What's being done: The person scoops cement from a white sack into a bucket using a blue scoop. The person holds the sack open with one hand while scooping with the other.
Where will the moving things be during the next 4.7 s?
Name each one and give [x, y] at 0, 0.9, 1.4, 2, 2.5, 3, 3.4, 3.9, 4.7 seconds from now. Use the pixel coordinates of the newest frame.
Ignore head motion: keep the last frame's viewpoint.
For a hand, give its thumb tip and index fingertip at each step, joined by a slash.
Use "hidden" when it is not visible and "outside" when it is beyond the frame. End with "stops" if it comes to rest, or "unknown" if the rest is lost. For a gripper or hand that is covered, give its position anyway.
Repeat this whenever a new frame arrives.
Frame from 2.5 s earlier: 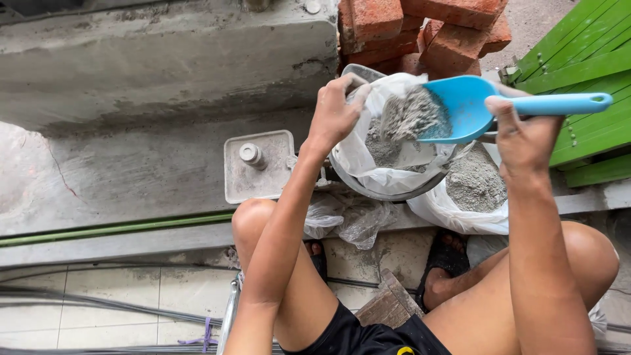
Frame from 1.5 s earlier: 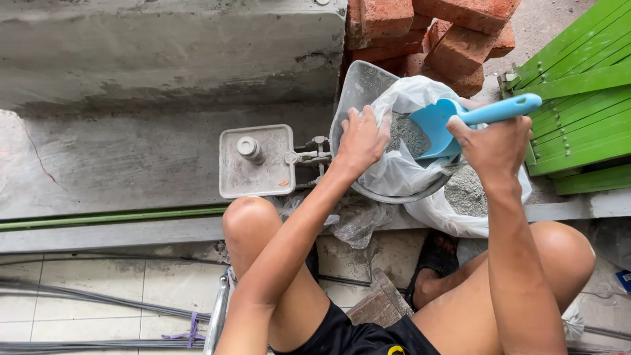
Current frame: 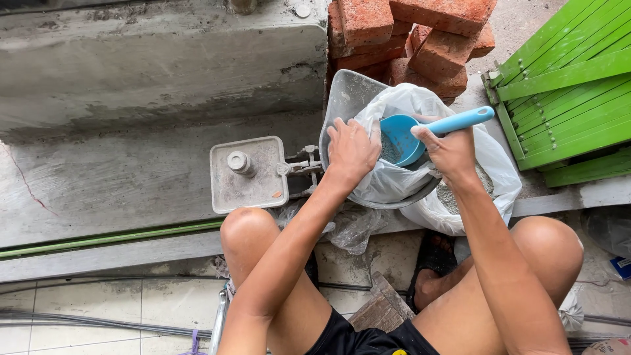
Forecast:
blue plastic scoop: [422, 132] [425, 137] [415, 135] [416, 143] [418, 141] [420, 140] [430, 131] [466, 119] [486, 114]
white plastic bag of cement: [399, 148] [389, 149] [385, 149] [385, 149] [383, 147] [389, 148] [380, 149] [384, 153] [382, 146]
left hand: [375, 124]/[352, 132] [359, 123]/[351, 139] [353, 124]/[347, 141] [357, 124]/[340, 137] [360, 137]/[341, 138] [361, 130]/[345, 138] [338, 114]/[335, 126] [346, 110]/[329, 130] [351, 99]/[342, 112]
right hand: [409, 129]/[415, 119] [409, 132]/[414, 122] [404, 130]/[414, 118] [406, 149]/[416, 132] [411, 149]/[418, 130] [416, 143]/[421, 129] [431, 131]/[434, 125] [470, 122]/[473, 111] [484, 115]/[482, 91]

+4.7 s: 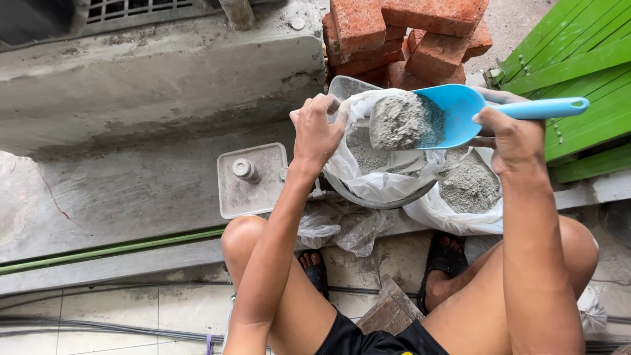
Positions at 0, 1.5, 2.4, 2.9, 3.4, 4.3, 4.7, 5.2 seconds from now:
blue plastic scoop: [479, 114] [475, 122] [465, 123] [467, 123] [469, 122] [453, 137] [416, 137] [400, 149]
left hand: [347, 106]/[339, 119] [342, 107]/[336, 118] [344, 108]/[338, 115] [342, 108]/[335, 120] [343, 108]/[337, 119] [373, 125]/[356, 116] [368, 126]/[368, 125] [352, 104]/[362, 118]
right hand: [476, 115]/[475, 92] [473, 120]/[472, 96] [456, 120]/[467, 100] [461, 122]/[464, 99] [461, 121]/[465, 99] [442, 138]/[446, 116] [418, 154]/[402, 127] [410, 164]/[387, 145]

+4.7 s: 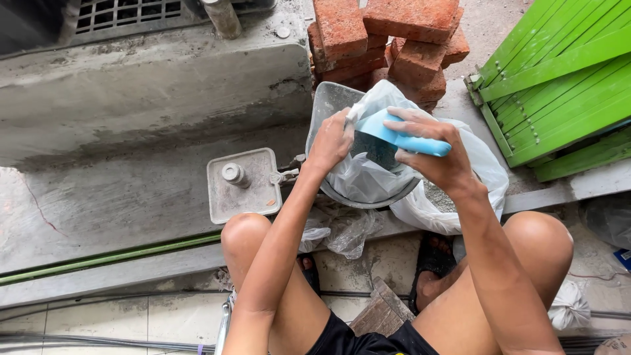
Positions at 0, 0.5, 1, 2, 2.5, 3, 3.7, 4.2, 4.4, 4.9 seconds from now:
blue plastic scoop: [396, 133] [382, 144] [400, 150] [430, 128] [420, 137] [414, 138] [397, 145] [400, 146] [402, 143] [416, 129]
left hand: [352, 126]/[353, 125] [335, 104]/[346, 117] [337, 105]/[343, 120] [340, 142]/[337, 147] [347, 153]/[341, 152] [335, 165]/[333, 158] [333, 152]/[339, 142] [348, 141]/[355, 126] [343, 138]/[348, 129] [326, 117]/[325, 121]
right hand: [399, 149]/[383, 124] [392, 159]/[369, 141] [408, 171]/[385, 149] [425, 137]/[423, 105] [407, 140]/[414, 119] [401, 140]/[409, 121] [385, 149]/[390, 129] [394, 149]/[393, 129] [397, 142]/[402, 128] [413, 129]/[421, 124]

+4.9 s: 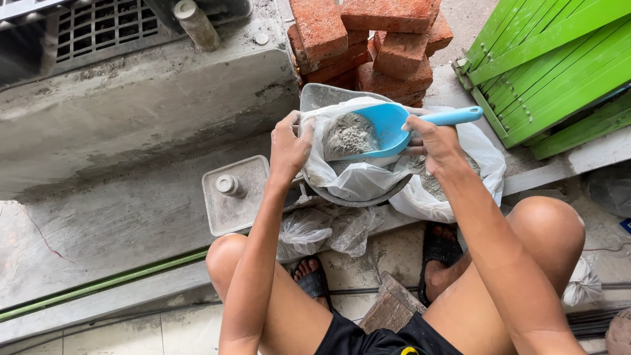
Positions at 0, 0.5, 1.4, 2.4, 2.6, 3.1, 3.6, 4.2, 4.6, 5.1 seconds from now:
blue plastic scoop: [404, 125] [447, 126] [568, 161] [510, 170] [509, 166] [490, 165] [470, 166] [486, 154] [518, 130] [487, 134]
white plastic bag of cement: [355, 150] [359, 155] [359, 150] [359, 150] [359, 150] [359, 150] [359, 150] [359, 150] [359, 150] [368, 155]
left hand: [312, 123]/[312, 127] [335, 106]/[330, 85] [483, 166]/[470, 180] [439, 204]/[434, 199] [436, 210]/[434, 200] [453, 203]/[457, 198] [413, 194]/[414, 197] [422, 206]/[429, 200] [410, 155]/[403, 139] [327, 142]/[317, 127]
right hand: [401, 126]/[409, 120] [450, 127]/[454, 118] [573, 163]/[577, 151] [506, 169]/[514, 153] [508, 170]/[514, 151] [489, 175]/[483, 156] [467, 173]/[465, 153] [485, 161]/[476, 138] [513, 132]/[516, 103] [483, 139]/[484, 108]

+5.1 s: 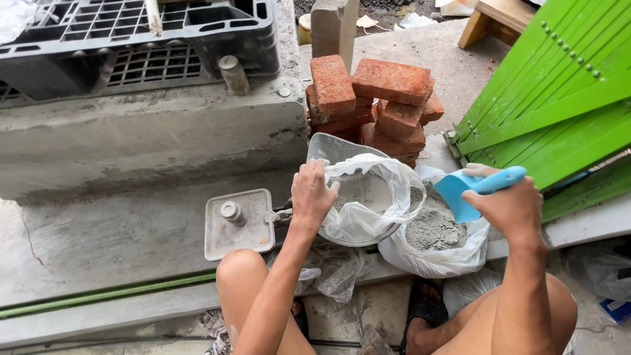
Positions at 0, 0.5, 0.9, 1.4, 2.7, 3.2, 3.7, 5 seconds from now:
blue plastic scoop: [471, 190] [424, 177] [393, 185] [381, 185] [389, 183] [394, 184] [385, 185] [373, 182]
left hand: [331, 181]/[325, 166] [331, 172]/[327, 174] [322, 169]/[324, 169] [331, 173]/[332, 174] [321, 172]/[324, 173] [326, 173]/[329, 179] [347, 187]/[339, 183] [352, 158]/[351, 153]
right hand: [468, 194]/[470, 168] [422, 183]/[420, 156] [392, 195]/[382, 170] [382, 195]/[366, 174] [388, 195]/[372, 176] [393, 197]/[378, 179] [389, 199]/[371, 175] [369, 193]/[368, 169]

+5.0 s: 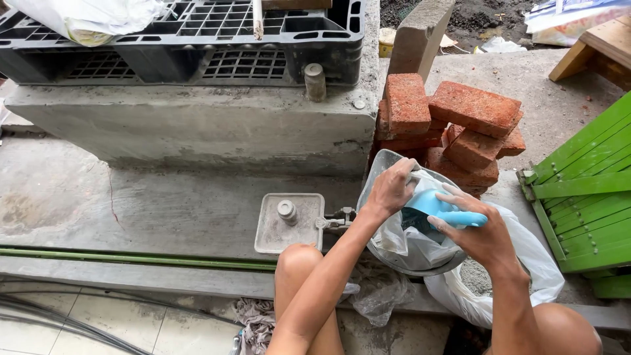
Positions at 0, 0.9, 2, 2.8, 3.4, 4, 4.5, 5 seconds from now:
blue plastic scoop: [439, 210] [442, 210] [445, 206] [438, 195] [435, 199] [464, 192] [453, 195] [461, 205]
white plastic bag of cement: [414, 223] [420, 230] [425, 227] [420, 226] [418, 224] [429, 221] stops
left hand: [417, 180]/[416, 175] [409, 190]/[408, 188] [419, 190]/[415, 189] [412, 183]/[413, 184] [412, 182]/[412, 182] [421, 188]/[416, 185] [415, 180]/[424, 176] [417, 191]/[422, 180]
right hand: [432, 220]/[435, 195] [447, 210]/[463, 207] [448, 213]/[463, 206] [434, 170]/[439, 187] [451, 164]/[463, 202] [487, 166]/[506, 198] [459, 168]/[460, 206] [504, 162]/[514, 176]

